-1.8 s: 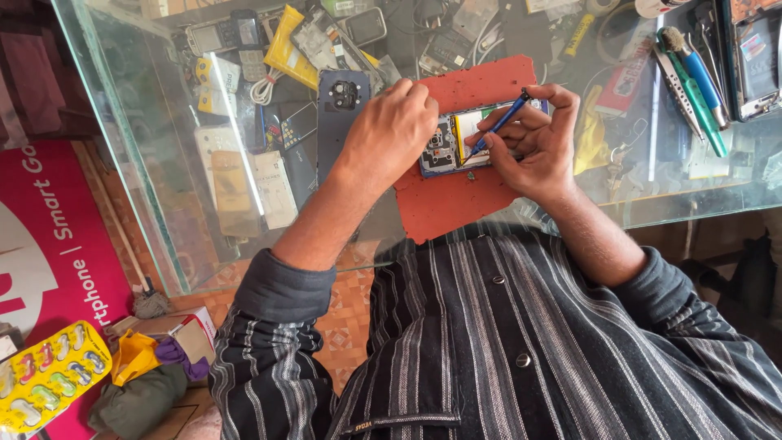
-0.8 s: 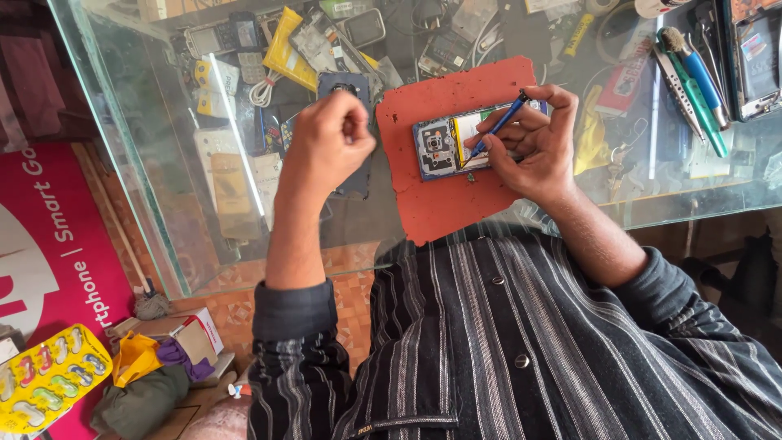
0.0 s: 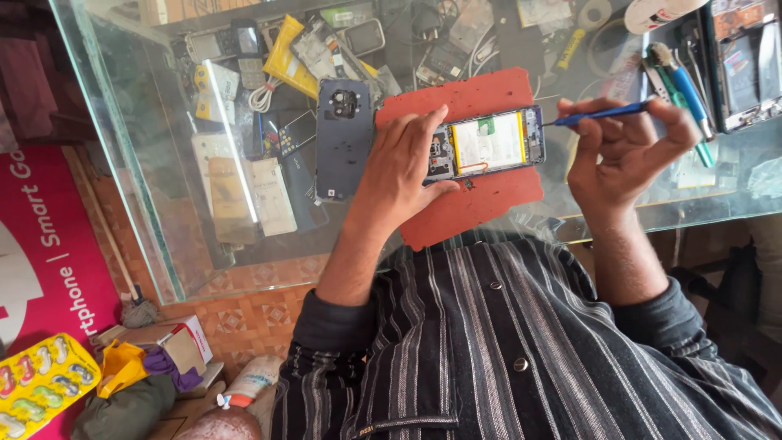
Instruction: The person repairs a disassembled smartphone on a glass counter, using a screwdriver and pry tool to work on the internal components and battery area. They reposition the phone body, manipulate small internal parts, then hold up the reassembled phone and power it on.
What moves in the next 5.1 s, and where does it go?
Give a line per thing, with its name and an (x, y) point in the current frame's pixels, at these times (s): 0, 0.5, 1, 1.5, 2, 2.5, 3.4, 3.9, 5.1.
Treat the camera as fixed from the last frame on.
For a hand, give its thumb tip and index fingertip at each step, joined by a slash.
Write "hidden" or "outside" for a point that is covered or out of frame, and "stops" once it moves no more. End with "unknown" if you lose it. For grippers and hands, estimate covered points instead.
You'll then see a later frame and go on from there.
opened smartphone body: (481, 144) (451, 145) stops
blue precision screwdriver: (598, 114) (546, 147) (543, 152) (545, 155) (544, 157) (540, 161) (565, 162) (560, 154) (537, 155)
left hand: (454, 191)/(441, 106) (429, 189)/(405, 117) (425, 192)/(380, 118) (425, 189)/(383, 123) (423, 186)/(398, 158) (423, 187)/(399, 159) (421, 185)/(397, 160) stops
right hand: (583, 119)/(644, 108) (536, 157)/(580, 144) (534, 160)/(576, 147) (539, 163)/(572, 155) (540, 164)/(576, 157) (531, 165)/(561, 164) (540, 166)/(585, 161) (545, 161)/(593, 155) (527, 159)/(564, 147)

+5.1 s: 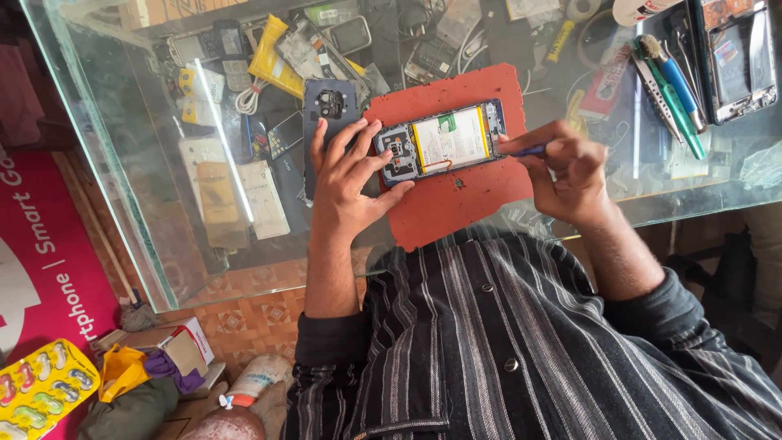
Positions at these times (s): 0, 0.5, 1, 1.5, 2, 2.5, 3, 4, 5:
blue precision screwdriver: (528, 152) (533, 142) (523, 146) (537, 137) (587, 117) (587, 113) (535, 116) (512, 126) (522, 111)
left hand: (409, 183)/(385, 162) (445, 169)/(431, 152) (488, 171)/(494, 157) (493, 163)/(496, 151) (508, 146)/(503, 142) (501, 145)/(499, 136) (378, 143)/(366, 134) (337, 147)/(326, 145) (484, 164)/(486, 139)
right hand: (518, 155)/(554, 143) (516, 150)/(552, 132) (516, 155)/(552, 128) (533, 145)/(564, 116) (568, 128)/(625, 96) (570, 127)/(633, 89) (520, 131)/(565, 108) (499, 135)/(533, 121) (506, 125)/(540, 97)

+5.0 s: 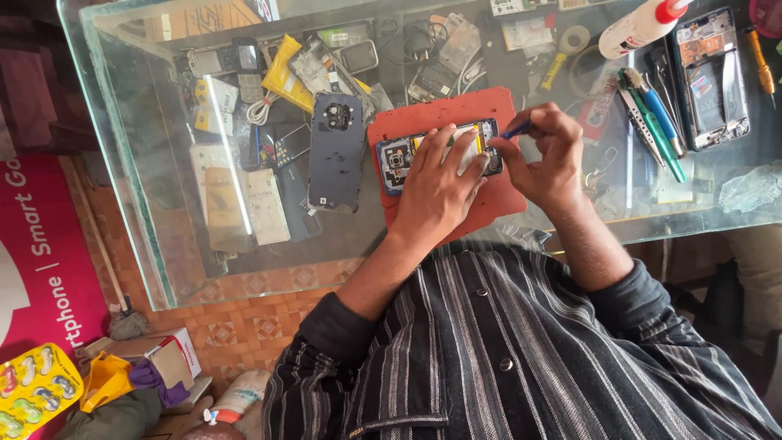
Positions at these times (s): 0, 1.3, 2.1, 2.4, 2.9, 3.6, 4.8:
blue precision screwdriver: (516, 131) (559, 119) (520, 127) (502, 132) (517, 130) (520, 127) (567, 120)
left hand: (480, 180)/(482, 157) (487, 142)/(485, 137) (338, 160)/(330, 151) (326, 162)/(324, 153) (475, 185)/(470, 149) (492, 181)/(487, 147) (491, 139)/(491, 144)
right hand: (501, 145)/(532, 118) (546, 128)/(596, 99) (510, 140)/(537, 117) (496, 137)/(509, 126) (506, 141)/(535, 121) (507, 136)/(539, 115) (551, 127)/(601, 105)

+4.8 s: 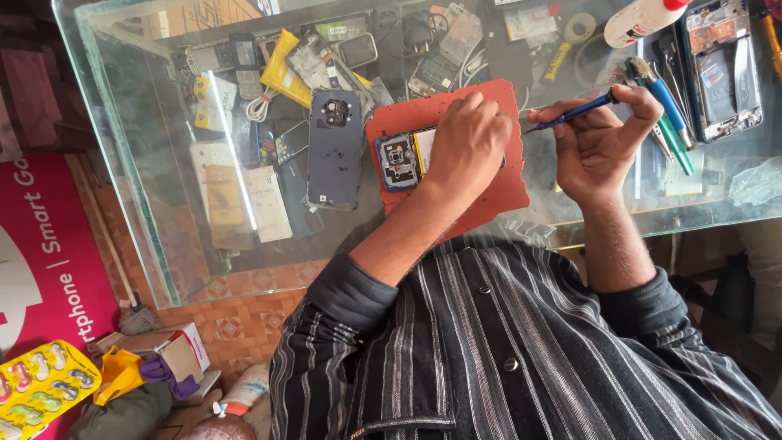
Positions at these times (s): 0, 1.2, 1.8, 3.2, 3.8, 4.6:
blue precision screwdriver: (572, 112) (523, 113) (502, 121) (507, 123) (565, 99) (532, 93)
left hand: (494, 133)/(494, 138) (344, 143)/(331, 132) (326, 162)/(326, 148) (487, 178)/(488, 145) (481, 134)/(480, 132) (480, 126)/(477, 120)
right hand: (555, 120)/(607, 96) (511, 128)/(550, 99) (497, 133)/(519, 107) (503, 135)/(527, 97) (545, 113)/(603, 76) (514, 110)/(564, 73)

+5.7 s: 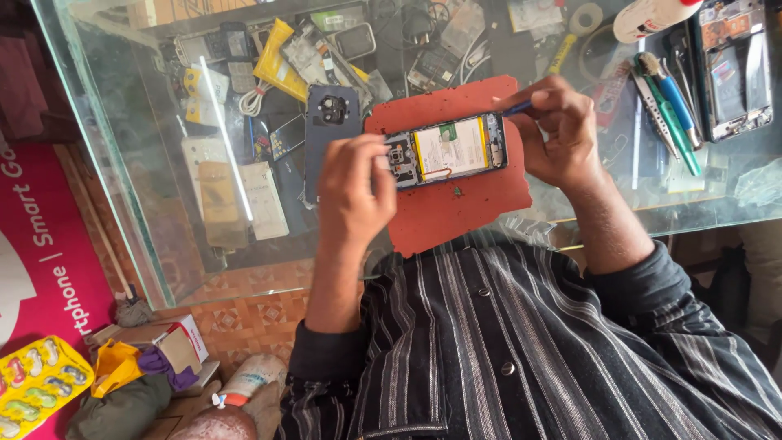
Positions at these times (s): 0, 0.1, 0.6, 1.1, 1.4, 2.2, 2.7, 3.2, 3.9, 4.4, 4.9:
blue precision screwdriver: (517, 108) (514, 109) (512, 109) (492, 182) (498, 185) (493, 232) (498, 222) (564, 110) (533, 101) (528, 106) (509, 124)
left hand: (379, 162)/(380, 148) (437, 168)/(431, 142) (500, 174)/(496, 131) (485, 172)/(484, 138) (497, 176)/(489, 129) (503, 107)/(504, 103) (491, 96)/(490, 89) (326, 158)/(325, 145) (499, 178)/(490, 128) (499, 175)/(487, 131) (489, 175)/(486, 131)
right hand: (507, 117)/(539, 92) (507, 119)/(537, 90) (505, 116)/(526, 95) (511, 159)/(483, 138) (536, 167)/(511, 141) (505, 221)/(493, 201) (533, 217)/(512, 205) (552, 127)/(606, 100) (521, 113)/(561, 92) (518, 117)/(556, 99) (495, 131)/(509, 121)

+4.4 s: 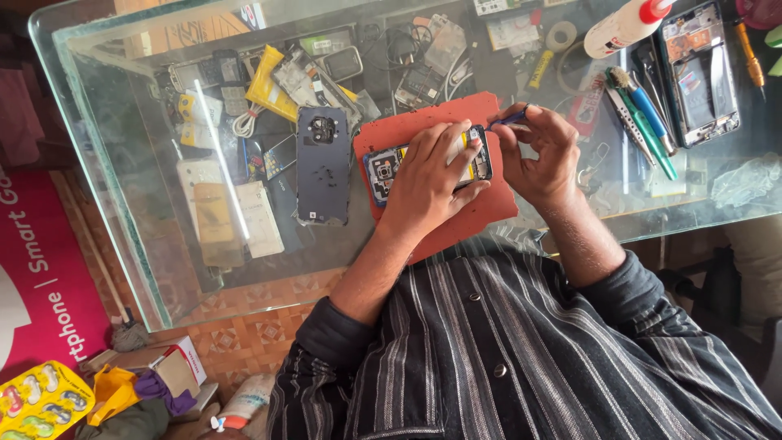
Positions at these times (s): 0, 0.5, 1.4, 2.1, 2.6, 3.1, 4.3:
opened smartphone body: (426, 165) (428, 165) (427, 166) (425, 144) (425, 144) (424, 144) (429, 140)
blue precision screwdriver: (510, 119) (492, 136) (500, 113) (494, 100) (507, 92) (537, 74) (587, 114)
left hand: (487, 185)/(472, 144) (477, 185)/(472, 144) (486, 185)/(472, 145) (481, 162)/(468, 126) (475, 156)/(467, 127) (482, 110)/(480, 104) (427, 178)/(418, 114)
right hand: (502, 129)/(536, 111) (480, 143)/(492, 133) (483, 127)/(514, 95) (481, 112)/(507, 80) (497, 98)/(524, 60) (518, 88)/(578, 32) (475, 182)/(481, 173)

